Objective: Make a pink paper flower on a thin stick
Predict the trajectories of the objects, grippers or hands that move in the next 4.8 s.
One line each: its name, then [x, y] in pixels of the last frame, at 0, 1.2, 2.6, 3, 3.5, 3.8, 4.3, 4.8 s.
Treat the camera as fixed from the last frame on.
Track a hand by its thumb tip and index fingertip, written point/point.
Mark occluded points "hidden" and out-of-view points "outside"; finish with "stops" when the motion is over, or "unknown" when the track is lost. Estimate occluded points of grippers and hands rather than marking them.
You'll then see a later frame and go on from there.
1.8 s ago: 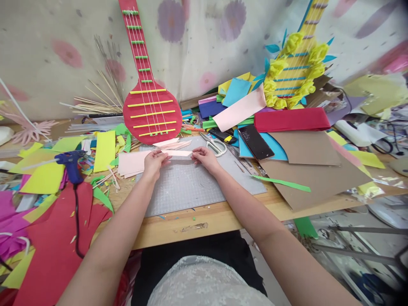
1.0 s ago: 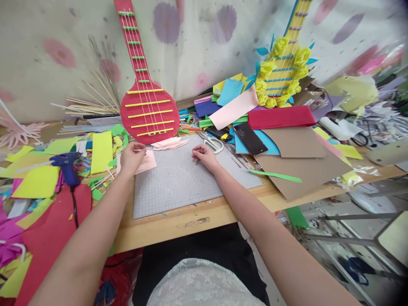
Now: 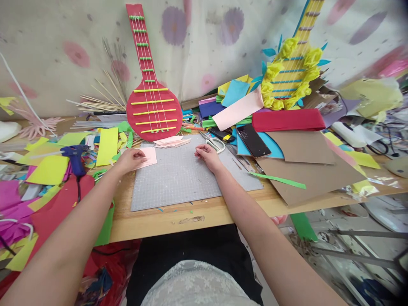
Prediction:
stack of pink paper sheets: [144, 157] [143, 157] [142, 147] [170, 157] [151, 153] [142, 155] [127, 159] [127, 159]
single pink paper sheet: hidden hidden hidden [175, 152] [185, 154] [190, 158] [188, 155] [186, 157]
left hand: [147, 159]/[144, 159] [141, 167]/[150, 159] [138, 144]/[143, 137] [172, 154]/[173, 144] [147, 150]/[149, 142] unknown
right hand: [196, 149]/[198, 149] [194, 151]/[196, 151] [194, 150]/[196, 150] [171, 147]/[181, 142] [189, 152]/[195, 144] [198, 154]/[200, 146] [197, 157]/[195, 157] [195, 160]/[194, 154]

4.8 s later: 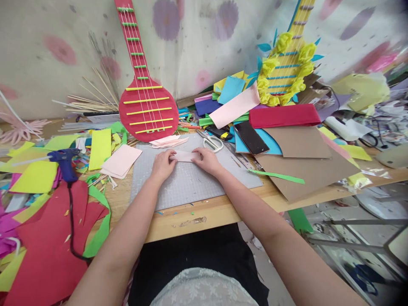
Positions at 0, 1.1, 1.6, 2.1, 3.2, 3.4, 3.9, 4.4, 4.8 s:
left hand: [176, 160]/[177, 154] [175, 158]/[171, 145] [174, 156]/[174, 150] [176, 156]/[179, 155] [185, 158]/[179, 155] [182, 159]/[175, 153] [176, 158]/[165, 150] [168, 157]/[163, 150] [172, 157]/[165, 150]
right hand: [193, 159]/[192, 154] [196, 152]/[199, 148] [196, 152]/[199, 151] [196, 152]/[199, 151] [198, 156]/[193, 149] [192, 157]/[187, 153] [188, 160]/[183, 151] [184, 165]/[180, 158] [182, 166]/[178, 158]

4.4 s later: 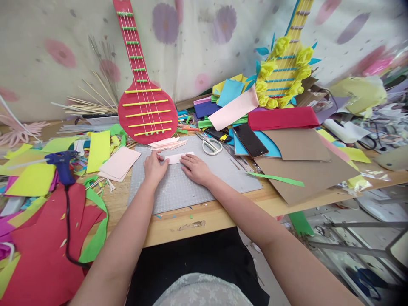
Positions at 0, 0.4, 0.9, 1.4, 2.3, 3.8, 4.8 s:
single pink paper sheet: [177, 158] [178, 158] [178, 158] [179, 157] [180, 157] [183, 152] [185, 151]
left hand: [167, 160]/[161, 152] [171, 160]/[164, 153] [170, 161]/[164, 154] [175, 161]/[170, 155] [173, 160]/[169, 149] [187, 152]/[183, 147] [181, 164]/[181, 163]
right hand: [183, 168]/[179, 161] [181, 168]/[177, 161] [182, 168]/[178, 161] [182, 168]/[179, 160] [191, 160]/[187, 153] [189, 152]/[185, 151] [188, 159]/[189, 160]

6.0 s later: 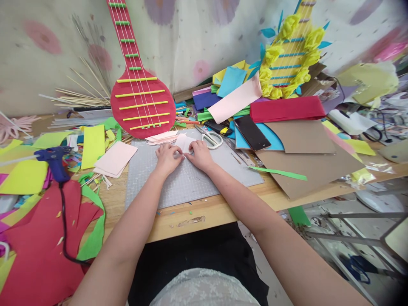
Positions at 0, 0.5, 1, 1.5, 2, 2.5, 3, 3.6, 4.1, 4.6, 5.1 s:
left hand: [184, 157]/[182, 154] [183, 158]/[182, 155] [180, 159]/[181, 154] [174, 155]/[179, 154] [175, 156]/[180, 149] [174, 159]/[179, 158] [182, 156]/[184, 156] stops
right hand: [185, 154]/[189, 151] [195, 150]/[191, 146] [188, 153]/[188, 148] [195, 150]/[188, 151] [186, 156]/[184, 152] [191, 154]/[186, 151] [192, 154]/[186, 151] [194, 154]/[187, 147] [188, 156]/[186, 149] stops

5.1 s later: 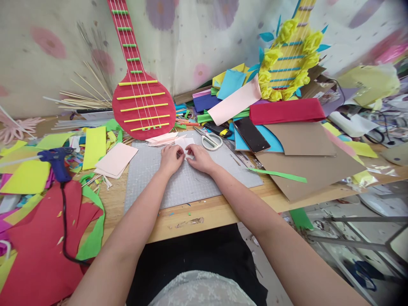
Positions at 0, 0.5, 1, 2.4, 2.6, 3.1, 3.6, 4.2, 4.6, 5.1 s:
left hand: [183, 155]/[183, 155] [184, 155]/[183, 155] [185, 157]/[184, 155] [186, 162]/[184, 157] [184, 159]/[183, 157] [169, 154]/[175, 147] [179, 157]/[183, 143] [180, 158]/[180, 152] [181, 159]/[187, 156] [179, 155]/[182, 151]
right hand: [189, 158]/[186, 152] [188, 159]/[186, 154] [191, 154]/[186, 157] [188, 160]/[186, 156] [188, 160]/[186, 157] [193, 155]/[189, 153] [206, 148]/[203, 142] [209, 146]/[207, 139] [206, 148]/[200, 142] [186, 164]/[187, 155]

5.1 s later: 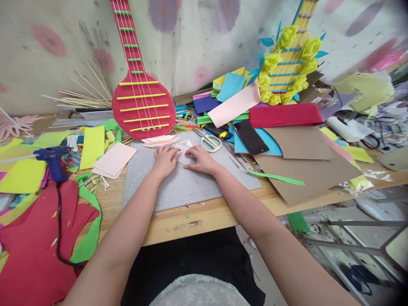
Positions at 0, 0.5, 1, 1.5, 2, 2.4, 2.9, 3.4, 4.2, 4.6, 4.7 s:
left hand: [178, 156]/[181, 152] [178, 160]/[179, 157] [178, 160]/[180, 158] [179, 160]/[179, 158] [178, 160]/[179, 158] [183, 158]/[180, 158] [183, 157]/[183, 156] [184, 158]/[183, 157] [166, 158]/[177, 153] [172, 156]/[179, 155] [169, 158]/[179, 154]
right hand: [185, 165]/[186, 156] [192, 157]/[185, 157] [186, 155]/[187, 156] [186, 155]/[188, 156] [185, 155]/[188, 156] [185, 155]/[188, 156] [186, 156]/[189, 153] [193, 152]/[191, 150] [191, 153]/[189, 151] [194, 156]/[187, 156] [194, 156]/[187, 157]

